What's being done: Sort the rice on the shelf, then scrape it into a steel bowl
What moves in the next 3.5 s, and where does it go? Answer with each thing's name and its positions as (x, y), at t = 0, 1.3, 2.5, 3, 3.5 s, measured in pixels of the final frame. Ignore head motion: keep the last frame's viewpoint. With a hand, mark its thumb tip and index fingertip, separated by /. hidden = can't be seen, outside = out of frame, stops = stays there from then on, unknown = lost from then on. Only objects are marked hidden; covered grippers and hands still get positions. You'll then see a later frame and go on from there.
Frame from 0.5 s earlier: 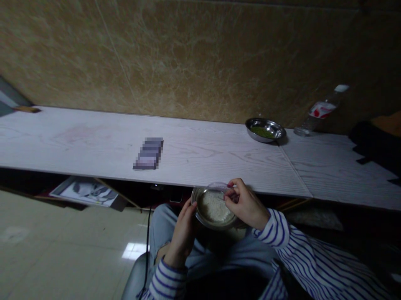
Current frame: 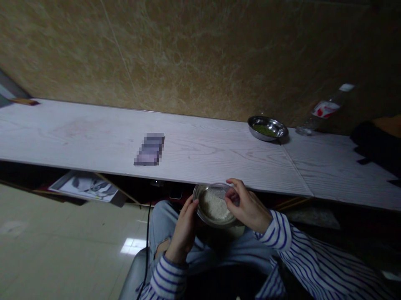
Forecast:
steel bowl of white rice: (216, 206) (215, 205) (190, 201) (191, 211) (196, 231)
clear plastic protractor scraper: (221, 192) (242, 151) (183, 161) (190, 203) (204, 187)
left hand: (199, 199)/(200, 192) (194, 195)/(197, 191) (169, 196)/(172, 191) (168, 208)/(174, 202) (167, 216)/(178, 210)
right hand: (228, 198)/(224, 183) (244, 151)/(242, 145) (186, 158)/(180, 156) (203, 202)/(193, 198) (216, 192)/(213, 184)

